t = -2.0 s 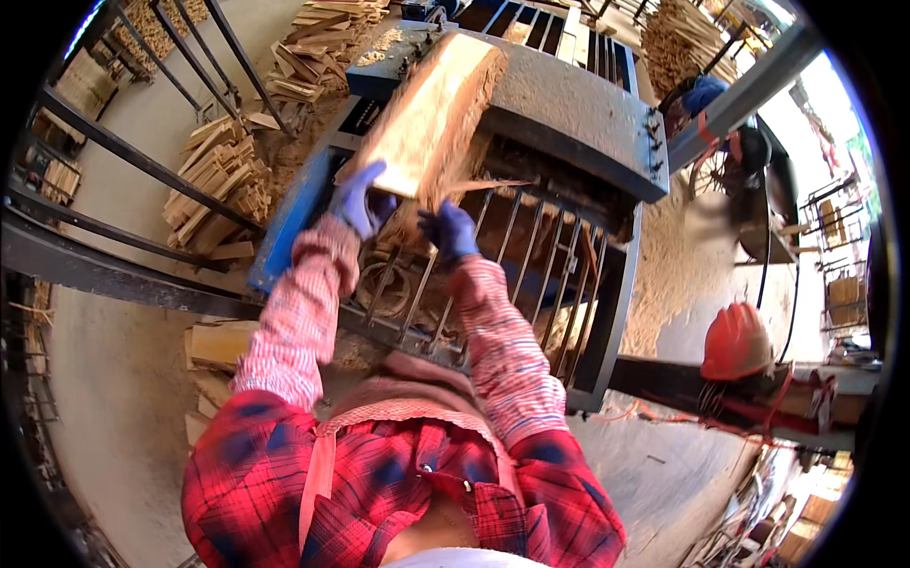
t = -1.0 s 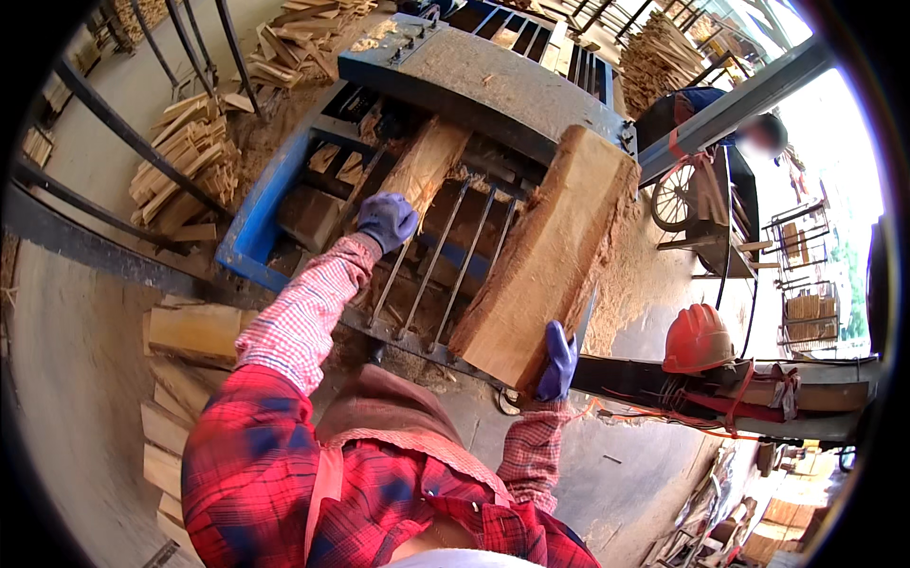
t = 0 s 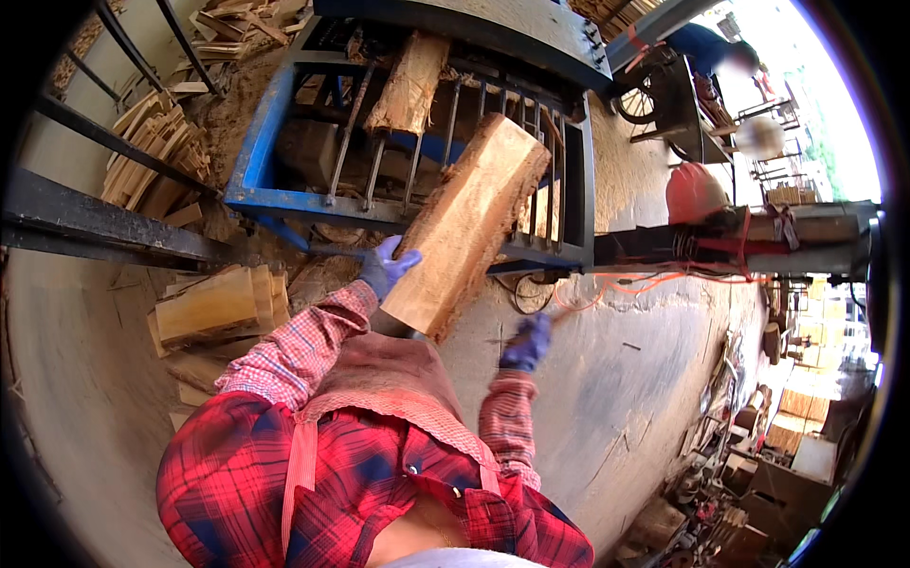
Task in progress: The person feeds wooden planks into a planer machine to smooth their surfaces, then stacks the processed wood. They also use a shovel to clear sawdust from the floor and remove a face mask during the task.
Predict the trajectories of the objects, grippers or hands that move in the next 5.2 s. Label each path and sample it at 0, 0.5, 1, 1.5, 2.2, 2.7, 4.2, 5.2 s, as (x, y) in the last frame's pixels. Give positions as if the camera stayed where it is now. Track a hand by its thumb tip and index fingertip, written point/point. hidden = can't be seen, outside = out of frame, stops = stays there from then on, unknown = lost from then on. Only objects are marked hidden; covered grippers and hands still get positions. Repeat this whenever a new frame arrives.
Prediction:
wide bark-edged wooden plank: (466, 224) (402, 259) (397, 247) (397, 246) (411, 181) (424, 151) (501, 102) hidden
thin strip of bark: (572, 310) (545, 347) stops
left hand: (418, 251)/(414, 243) (351, 314)/(360, 310) (354, 306)/(386, 312) (355, 295)/(391, 301) (371, 219)/(384, 224) (384, 179)/(378, 171) (477, 131)/(469, 110) (565, 415)/(559, 412)
right hand: (533, 312)/(526, 311) (408, 303)/(401, 286) (367, 336)/(374, 322) (366, 326)/(371, 312) (409, 225)/(407, 209) (435, 210)/(440, 195) (488, 148)/(505, 125) (487, 478)/(484, 478)

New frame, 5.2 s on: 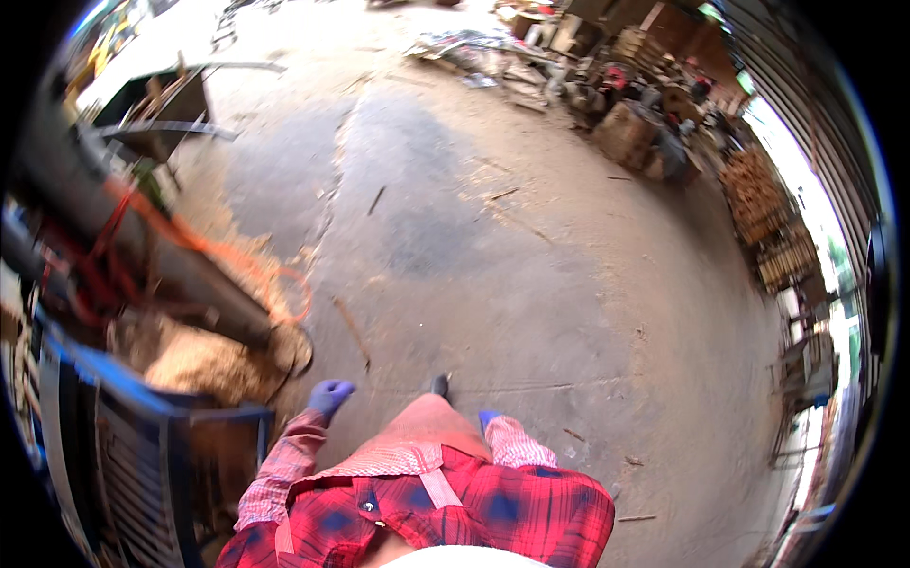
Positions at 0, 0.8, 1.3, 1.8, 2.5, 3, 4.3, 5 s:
long wooden-handled shovel: hidden hidden (486, 50) (486, 50) (486, 50) (489, 49) (419, 71) (351, 130)
left hand: (351, 386)/(352, 388) (390, 192)/(389, 194) (467, 133)/(463, 137) (427, 102)/(429, 100) (481, 57)/(478, 60) (487, 41)/(485, 44) (451, 21)/(442, 25) (437, 51)/(434, 60)
right hand: (473, 417)/(474, 419) (518, 212)/(512, 218) (530, 204)/(526, 205) (517, 105)/(515, 111) (532, 75)/(528, 80) (531, 48)/(528, 49) (416, 42)/(414, 47) (317, 139)/(321, 139)

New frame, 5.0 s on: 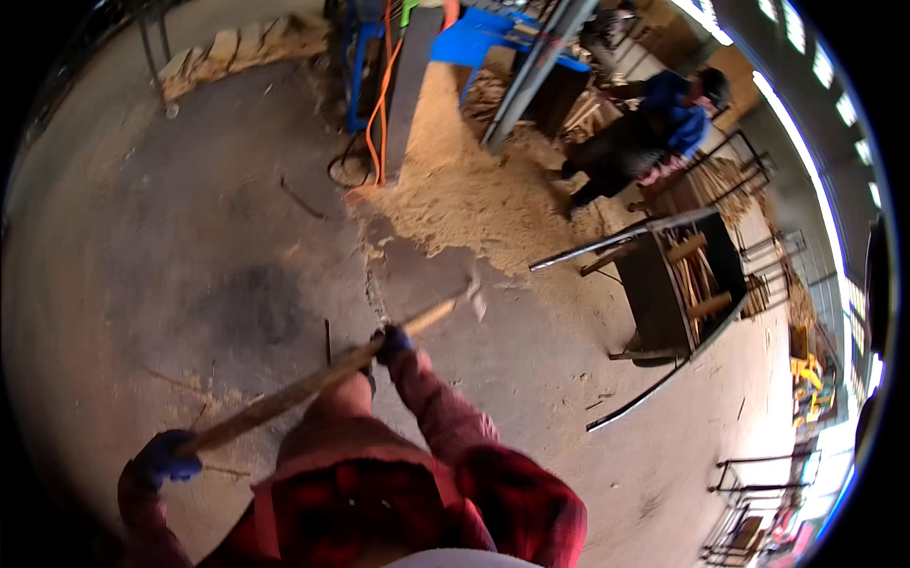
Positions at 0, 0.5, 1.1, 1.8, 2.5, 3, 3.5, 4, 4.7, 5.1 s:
long wooden-handled shovel: (348, 365) (412, 216) (444, 186) (452, 193) (452, 209) (460, 260) (455, 191) (458, 159) (443, 208) (455, 199)
left hand: (195, 468)/(199, 449) (376, 301)/(361, 298) (468, 202)/(467, 207) (469, 239)/(464, 253) (489, 214)/(491, 221) (492, 334)/(482, 350) (485, 222)/(472, 216) (493, 169)/(488, 171) (490, 242)/(475, 251) (503, 249)/(496, 254)
right hand: (385, 323)/(380, 328) (419, 169)/(417, 173) (436, 153)/(440, 156) (443, 167)/(444, 169) (437, 182)/(443, 183) (450, 248)/(449, 251) (449, 170)/(449, 177) (450, 134)/(449, 139) (439, 179)/(437, 183) (449, 170)/(448, 175)

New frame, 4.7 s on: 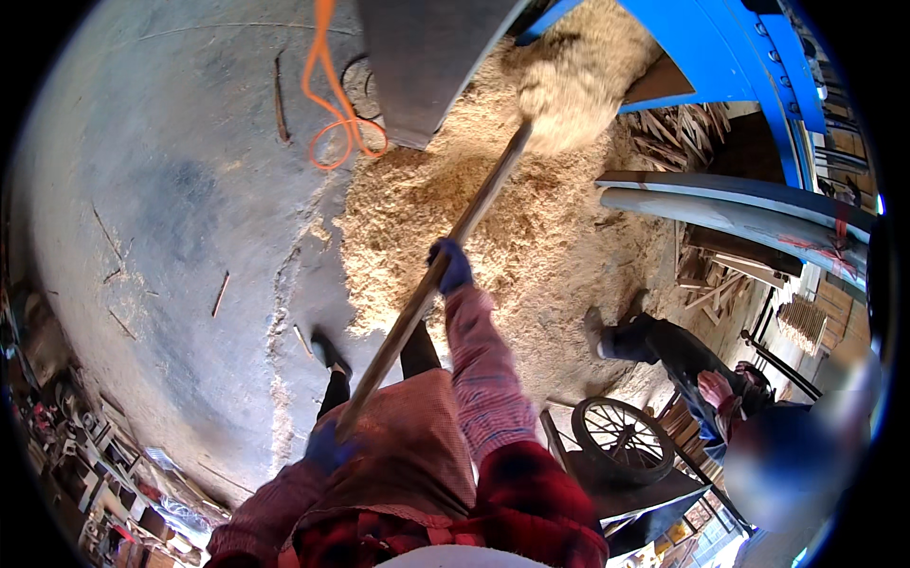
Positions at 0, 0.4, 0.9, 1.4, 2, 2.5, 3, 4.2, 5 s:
long wooden-handled shovel: (452, 244) (453, 274) (558, 186) (549, 160) (447, 287) (446, 309) (517, 263) (433, 271) (291, 486)
left hand: (358, 441)/(343, 421) (364, 460)/(356, 451) (490, 370)/(484, 365) (459, 333)/(455, 326) (339, 482)/(326, 464) (347, 498)/(317, 481) (415, 452)/(401, 430) (403, 434)/(395, 412) (237, 519)/(236, 503)
right hand: (446, 239)/(439, 241) (452, 260)/(448, 261) (513, 241)/(499, 245) (529, 160)/(519, 159) (455, 287)/(414, 289) (433, 278)/(433, 278) (503, 212)/(513, 218) (441, 226)/(469, 217) (307, 438)/(307, 430)

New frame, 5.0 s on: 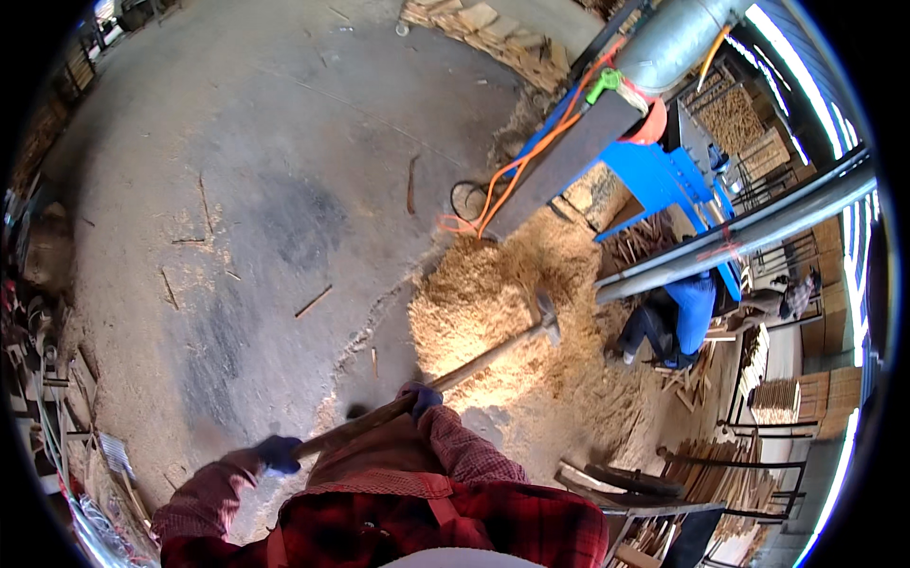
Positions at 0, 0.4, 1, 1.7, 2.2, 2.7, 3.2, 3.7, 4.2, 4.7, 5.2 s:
long wooden-handled shovel: (434, 386) (480, 290) (331, 104) hidden hidden hidden hidden hidden hidden hidden hidden
purple work glove: hidden hidden hidden hidden outside (425, 19) (410, 33) (416, 33) (408, 31) stops
left hand: (298, 468)/(301, 454) (380, 240)/(388, 218) (324, 54)/(341, 49) outside outside outside outside outside outside outside outside
right hand: (409, 398)/(411, 391) (448, 254)/(443, 258) (340, 70)/(343, 85) (234, 23)/(233, 20) outside (443, 12)/(440, 14) (431, 26)/(430, 29) (437, 26)/(435, 30) (432, 25)/(431, 27) stops

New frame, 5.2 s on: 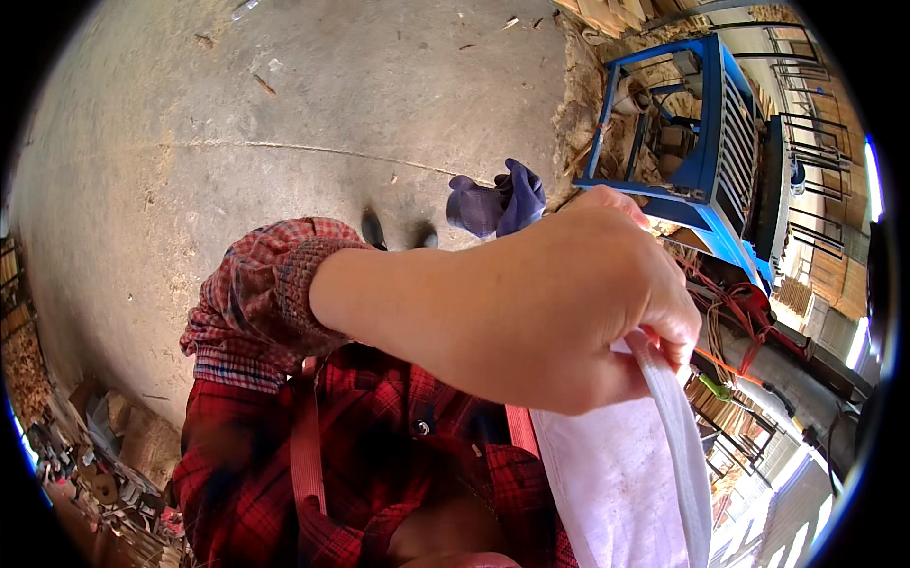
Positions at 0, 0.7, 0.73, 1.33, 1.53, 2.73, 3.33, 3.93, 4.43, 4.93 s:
purple work glove: (472, 206) (493, 180) (494, 179) (512, 158) (551, 129) (608, 5) outside outside outside outside
white face mask: (626, 476) (530, 434) (509, 424) (825, 150) (785, 167) hidden hidden hidden hidden hidden
left hand: (639, 373)/(646, 367) (494, 284)/(498, 276) (476, 260)/(474, 253) unknown
right hand: (518, 165)/(511, 161) (508, 162)/(502, 160) (511, 165)/(505, 162) (561, 140)/(558, 135) (592, 113)/(587, 108) (636, 5)/(633, 5) outside outside outside outside

